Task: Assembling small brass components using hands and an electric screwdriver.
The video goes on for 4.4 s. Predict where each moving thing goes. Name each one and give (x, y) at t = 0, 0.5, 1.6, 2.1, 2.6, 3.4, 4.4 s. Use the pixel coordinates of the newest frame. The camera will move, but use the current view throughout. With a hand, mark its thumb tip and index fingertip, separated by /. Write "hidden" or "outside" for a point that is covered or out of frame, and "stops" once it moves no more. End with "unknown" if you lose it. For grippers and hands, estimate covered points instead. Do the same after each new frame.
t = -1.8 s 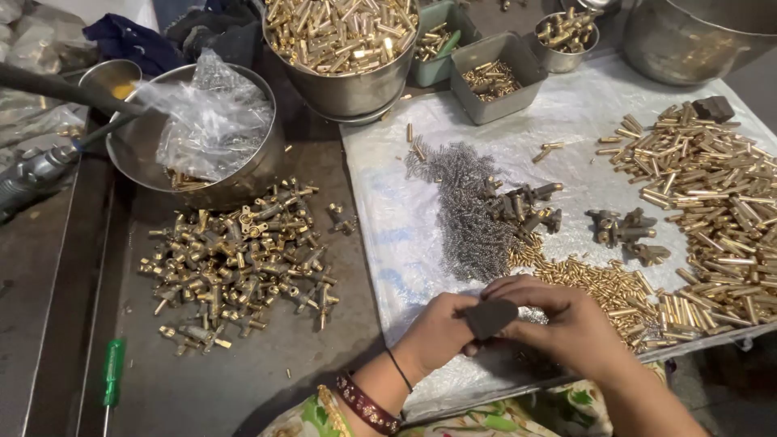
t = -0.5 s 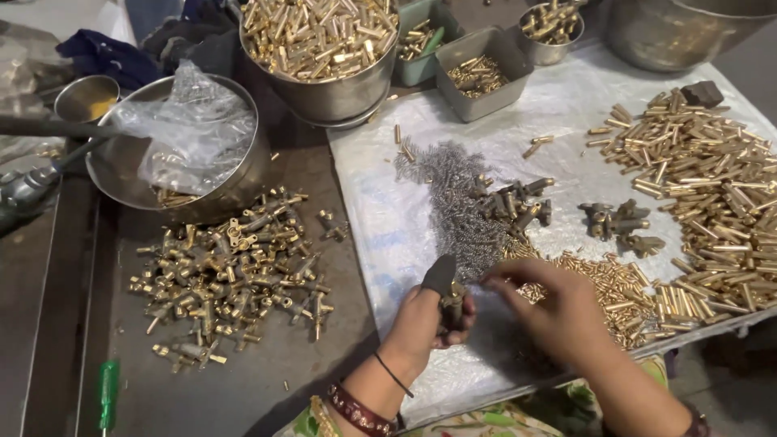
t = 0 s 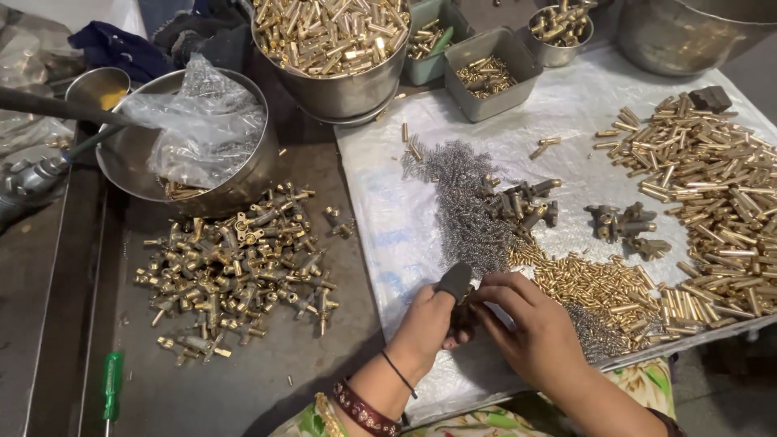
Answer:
brass valve body: (647, 248) (647, 248) (473, 297) (477, 302) (471, 299) (482, 314) (469, 332)
left hand: (458, 280)/(468, 308) (472, 288)/(465, 322) (479, 311)/(486, 292) (474, 325)/(490, 294) (478, 312)/(492, 291) (477, 337)/(494, 320) (480, 300)/(493, 319)
right hand: (481, 312)/(482, 295) (623, 253)/(638, 235) (514, 288)/(517, 275) (505, 308)/(505, 296) (625, 262)/(641, 253) (508, 301)/(496, 295) (567, 261)/(564, 248)

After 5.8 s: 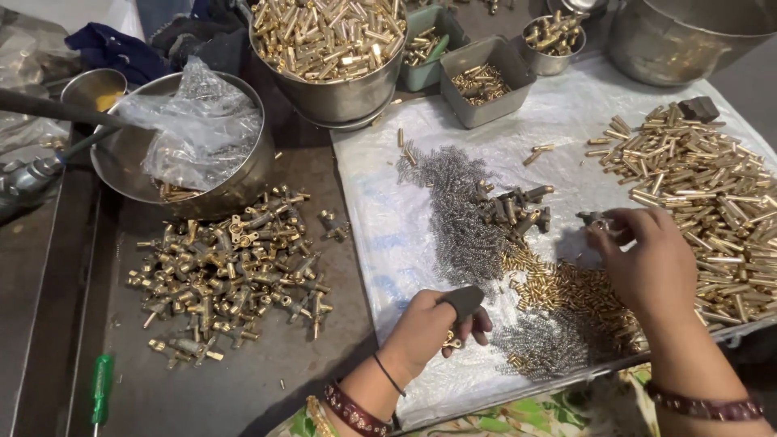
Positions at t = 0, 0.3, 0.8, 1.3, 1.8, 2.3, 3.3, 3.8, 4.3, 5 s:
brass valve body: (601, 223) (579, 229) (454, 274) (458, 288) (478, 310) (471, 295) (477, 307) (480, 318) (485, 339) (461, 329)
left hand: (470, 293)/(465, 329) (472, 290)/(491, 310) (452, 294)/(469, 269) (457, 308)/(477, 286) (483, 327)/(496, 306) (486, 310)/(497, 293) (476, 330)/(491, 304) (489, 337)/(496, 322) (489, 316)/(499, 332) (471, 295)/(486, 310)
right hand: (592, 233)/(604, 225) (580, 233)/(587, 223) (510, 316)/(496, 292) (495, 325)/(491, 313) (500, 306)/(503, 287) (550, 279)/(548, 259) (515, 308)/(500, 293) (510, 295)/(511, 264) (506, 324)/(503, 278) (546, 262)/(549, 254)

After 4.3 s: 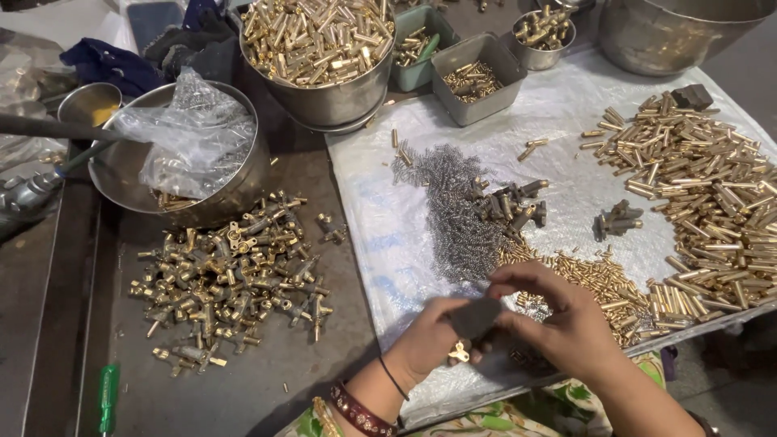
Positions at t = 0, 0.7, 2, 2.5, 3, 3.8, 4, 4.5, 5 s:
brass valve body: (481, 337) (455, 329) hidden hidden hidden hidden hidden hidden hidden
brass valve body: (617, 222) (617, 222) (627, 232) (454, 279) (464, 292) (465, 303) (468, 303) (468, 311) (454, 286)
left hand: (484, 314)/(495, 330) (466, 293)/(482, 308) (484, 313)/(492, 316) (451, 279)/(469, 267) (480, 306)/(481, 287) (477, 316)/(479, 298) (482, 316)/(479, 299) (472, 328)/(485, 297) (470, 300)/(472, 287)
right hand: (501, 321)/(496, 275) (540, 258)/(543, 249) (620, 245)/(623, 226) (510, 285)/(512, 272) (520, 288)/(524, 274) (497, 290)/(496, 278) (505, 287)/(509, 272) (499, 315)/(495, 301) (632, 305)/(632, 296)

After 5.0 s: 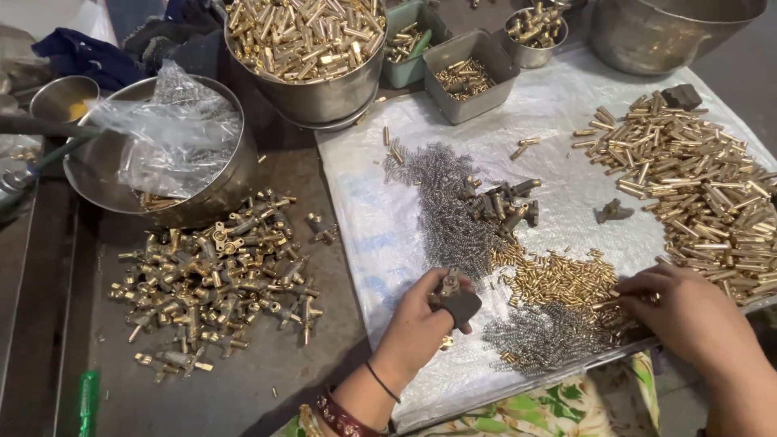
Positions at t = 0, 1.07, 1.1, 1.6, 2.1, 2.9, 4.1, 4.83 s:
brass valve body: (450, 285) (470, 321) (470, 321) (472, 336) (455, 317) (461, 321) hidden hidden
brass valve body: (613, 211) (613, 211) (613, 211) (613, 211) (613, 211) (613, 211) (449, 291) (491, 358)
left hand: (466, 299)/(469, 285) (480, 333)/(484, 313) (483, 331)/(484, 313) (477, 307)/(494, 303) (455, 285)/(471, 307) (457, 281)/(474, 304) (450, 321)/(472, 289) (475, 382)/(476, 366)
right hand: (628, 303)/(627, 293) (492, 317)/(495, 302) (492, 317)/(494, 303) (494, 320)/(485, 292) (579, 248)/(586, 239) (478, 317)/(478, 298) (507, 258)/(506, 225) (442, 274)/(440, 266)

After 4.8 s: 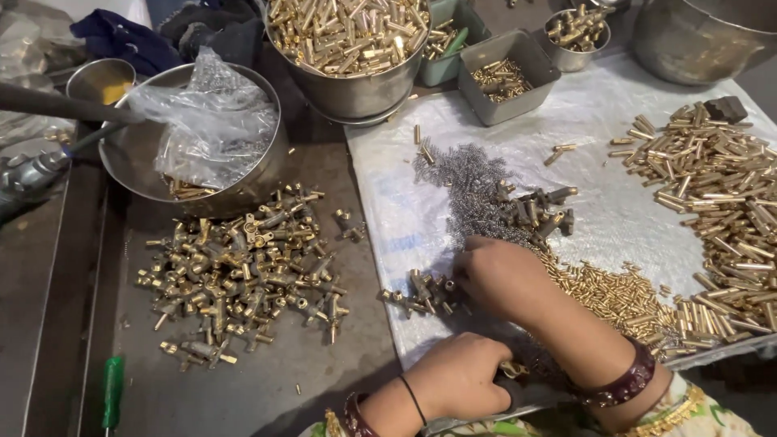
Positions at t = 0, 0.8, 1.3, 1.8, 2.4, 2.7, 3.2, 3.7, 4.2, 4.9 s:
brass valve body: (510, 369) (506, 370) (505, 340) (497, 334) (496, 316) (502, 328) (497, 327) (487, 339) (475, 325) (483, 340)
left hand: (496, 394)/(496, 377) (494, 393)/(495, 380) (497, 365)/(491, 351) (496, 355)/(506, 338) (495, 334)/(505, 309) (491, 351)/(511, 328) (493, 355)/(511, 343) (490, 316)/(498, 338) (473, 283)/(491, 323) (485, 304)/(491, 330)
right hand: (464, 281)/(461, 273) (460, 284)/(448, 269) (499, 291)/(499, 276) (528, 347)/(517, 327) (693, 280)/(709, 267) (544, 305)/(534, 287) (532, 330)/(522, 305) (579, 264)/(584, 259) (537, 301)/(529, 287) (497, 342)/(502, 326)

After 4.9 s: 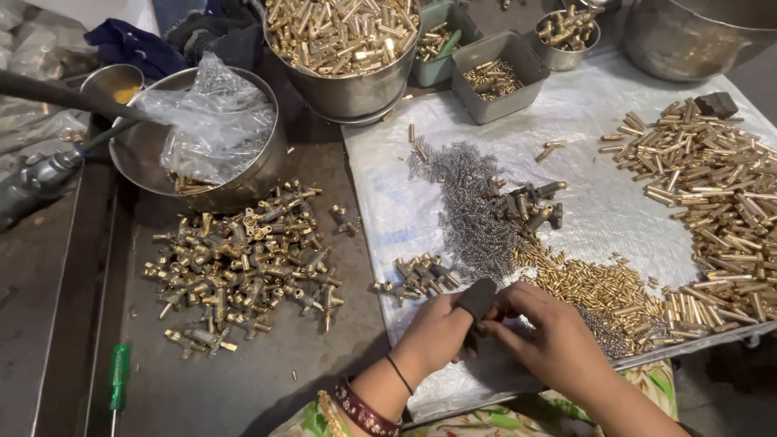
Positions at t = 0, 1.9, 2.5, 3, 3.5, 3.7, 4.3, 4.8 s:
grey electric screwdriver: (33, 182) (712, 202) (670, 405) (673, 419) (641, 434) (664, 426) (643, 419) (689, 429)
brass valve body: (476, 328) (493, 335) (493, 335) (493, 335) (493, 335) (493, 335) (493, 335) hidden
brass valve body: (391, 290) (391, 290) (410, 292) (434, 312) (470, 354) (472, 336) (478, 337) (483, 338)
left hand: (480, 294)/(487, 320) (774, 117)/(751, 41) (397, 326)/(407, 269) (439, 330)/(450, 304) (471, 308)/(499, 350) (467, 294)/(485, 325) outside/(654, 389) (491, 303)/(529, 316)
right hand: (491, 331)/(496, 315) (648, 257)/(639, 227) (575, 415)/(629, 309) (651, 431)/(645, 375) (672, 436)/(619, 408) outside/(625, 389) outside/(522, 429) (691, 406)/(651, 373)

